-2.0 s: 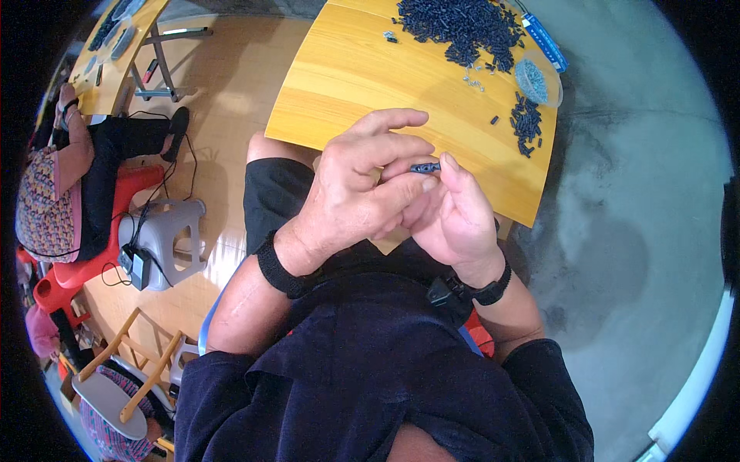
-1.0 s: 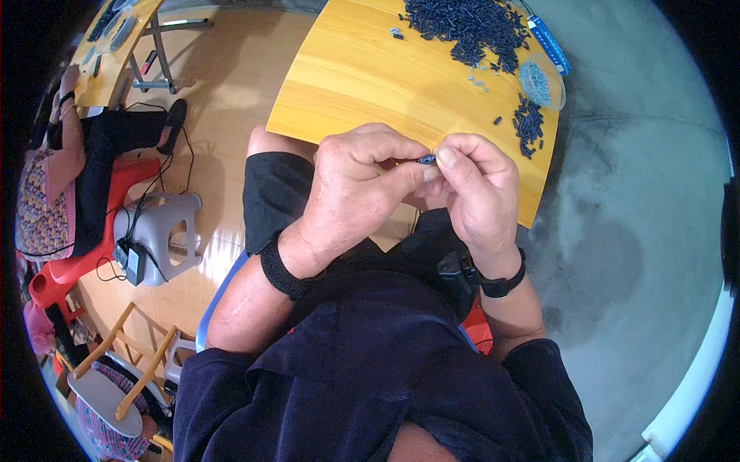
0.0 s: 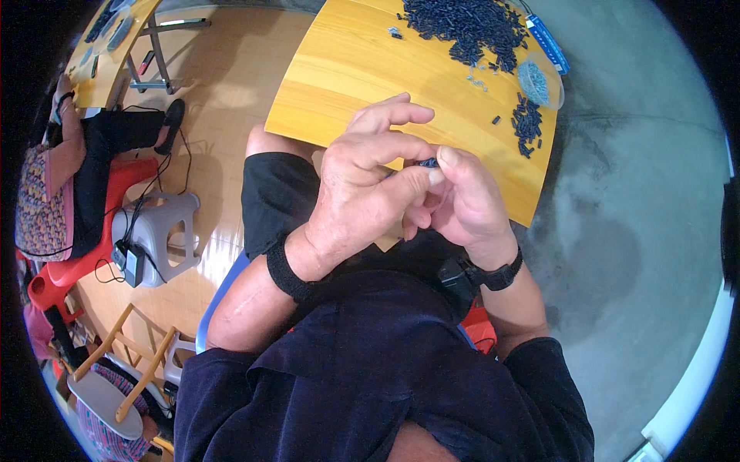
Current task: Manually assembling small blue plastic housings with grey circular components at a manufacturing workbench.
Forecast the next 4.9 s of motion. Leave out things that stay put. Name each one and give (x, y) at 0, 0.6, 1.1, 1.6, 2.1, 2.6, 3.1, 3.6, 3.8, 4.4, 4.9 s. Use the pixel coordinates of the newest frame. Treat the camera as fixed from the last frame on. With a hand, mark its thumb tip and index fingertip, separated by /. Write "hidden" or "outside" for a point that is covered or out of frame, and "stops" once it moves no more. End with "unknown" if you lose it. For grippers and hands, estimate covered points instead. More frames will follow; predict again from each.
small dark blue plastic housing: (427, 163) (432, 170) (433, 174) (431, 176) (434, 175) (436, 174) (431, 185) (429, 197) (427, 192) hidden hidden
left hand: (432, 177)/(431, 162) (436, 181)/(438, 168) (441, 186)/(444, 171) (434, 182)/(445, 171) (427, 181)/(439, 171) (442, 182)/(448, 175) (435, 194)/(431, 178) (430, 211)/(428, 190) (428, 205)/(428, 187) (391, 163)/(381, 143) (368, 109)/(366, 107)
right hand: (446, 144)/(419, 176) (441, 150)/(413, 195) (438, 154)/(419, 200) (431, 154)/(425, 202) (420, 150)/(395, 184) (463, 146)/(413, 192) (453, 162)/(411, 200) (450, 170)/(406, 208) (450, 167)/(406, 203) (447, 131)/(449, 144) (472, 113)/(484, 116)

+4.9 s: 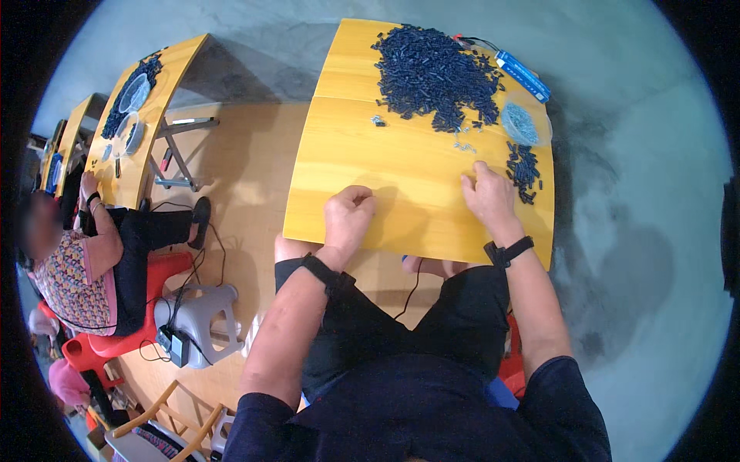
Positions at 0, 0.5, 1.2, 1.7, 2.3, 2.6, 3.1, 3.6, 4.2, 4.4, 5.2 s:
small dark blue plastic housing: (380, 125) (380, 125) (391, 144) (402, 165) (405, 227) (405, 231) (385, 214) (386, 216) (386, 217) (385, 216) (391, 208)
left hand: (371, 201)/(369, 198) (372, 199)/(372, 199) (373, 198)/(370, 199) (369, 196)/(367, 193) (399, 231)/(402, 222) (398, 235)/(398, 229) (387, 218)/(384, 216) (387, 221)/(385, 219) (388, 222)/(385, 220) (388, 222)/(386, 220) (395, 214)/(394, 207)
right hand: (467, 178)/(479, 177) (389, 131)/(391, 127) (391, 135)/(397, 134) (412, 165)/(408, 164) (407, 224)/(410, 227) (415, 221)/(416, 225) (484, 146)/(483, 147) (474, 146)/(470, 146) (470, 144)/(470, 146) (468, 144)/(470, 147) (458, 158)/(457, 159)

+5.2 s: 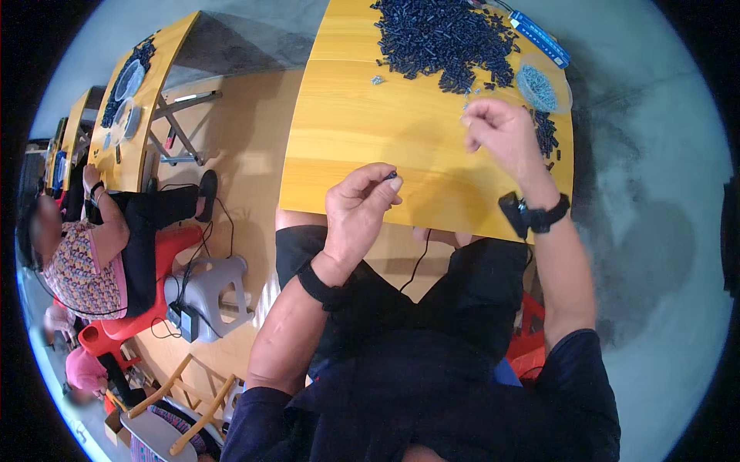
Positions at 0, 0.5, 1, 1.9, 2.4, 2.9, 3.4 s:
small dark blue plastic housing: (391, 176) (400, 200) (396, 211) (405, 214) (404, 217) (400, 216) (410, 223)
tiny grey circular component: hidden (417, 206) (424, 220) hidden hidden (420, 224) (438, 210)
left hand: (396, 182)/(396, 174) (403, 210)/(405, 196) (399, 221)/(403, 209) (407, 221)/(409, 214) (407, 222)/(409, 216) (407, 221)/(405, 215) (415, 231)/(416, 215)
right hand: (468, 121)/(468, 122) (426, 209)/(422, 210) (433, 221)/(422, 218) (429, 235)/(430, 230) (427, 230)/(428, 227) (422, 236)/(415, 225) (441, 214)/(435, 209)

